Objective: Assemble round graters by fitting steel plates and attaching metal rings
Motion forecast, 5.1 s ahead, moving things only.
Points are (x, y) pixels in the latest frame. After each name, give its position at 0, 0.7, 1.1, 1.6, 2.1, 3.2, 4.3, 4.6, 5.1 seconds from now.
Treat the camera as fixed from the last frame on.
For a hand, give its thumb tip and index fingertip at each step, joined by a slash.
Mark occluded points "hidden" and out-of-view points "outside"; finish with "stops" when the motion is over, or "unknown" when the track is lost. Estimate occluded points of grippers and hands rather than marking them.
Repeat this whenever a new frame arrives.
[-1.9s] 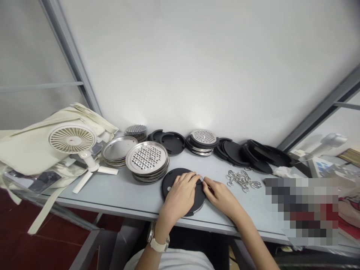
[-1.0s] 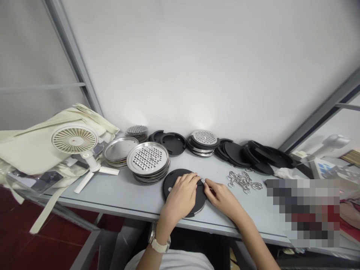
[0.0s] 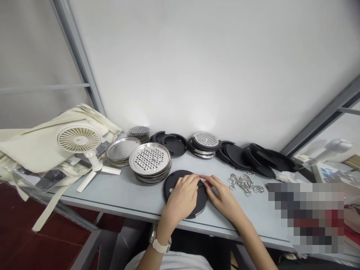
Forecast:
right hand: (207, 184)/(198, 177) (207, 185)/(201, 178) (207, 185)/(201, 179) (207, 184)/(203, 177) (210, 182)/(206, 181) (205, 181)/(201, 179) stops

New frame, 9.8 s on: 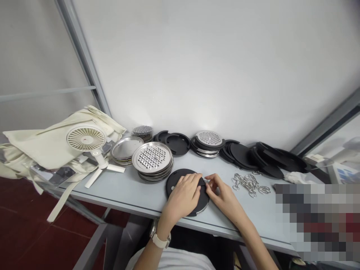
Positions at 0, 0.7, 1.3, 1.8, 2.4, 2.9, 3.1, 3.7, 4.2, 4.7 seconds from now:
right hand: (207, 184)/(206, 181) (208, 186)/(206, 182) (210, 182)/(204, 179) (208, 183)/(203, 179) stops

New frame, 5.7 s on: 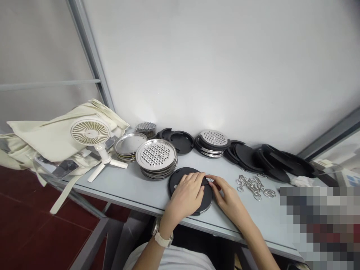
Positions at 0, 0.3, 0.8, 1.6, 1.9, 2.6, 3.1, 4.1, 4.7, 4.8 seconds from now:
right hand: (212, 183)/(205, 176) (211, 183)/(207, 178) (213, 181)/(210, 182) (213, 180)/(208, 177) stops

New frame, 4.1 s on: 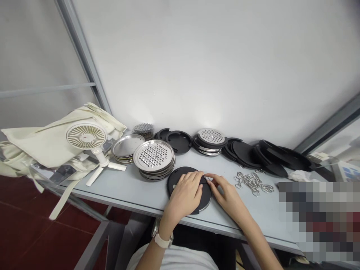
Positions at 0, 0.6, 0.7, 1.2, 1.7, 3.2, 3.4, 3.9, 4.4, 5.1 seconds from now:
right hand: (210, 182)/(204, 176) (210, 182)/(204, 175) (210, 182)/(205, 175) (210, 182)/(205, 176) (210, 182)/(205, 176) (210, 181)/(211, 187) (211, 181)/(213, 189) (211, 180)/(212, 190) stops

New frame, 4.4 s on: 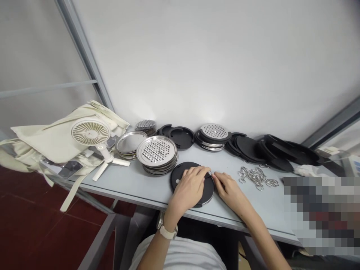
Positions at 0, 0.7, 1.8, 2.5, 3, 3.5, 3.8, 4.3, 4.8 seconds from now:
left hand: (204, 179)/(214, 170) (211, 177)/(214, 174) (210, 178)/(211, 177) stops

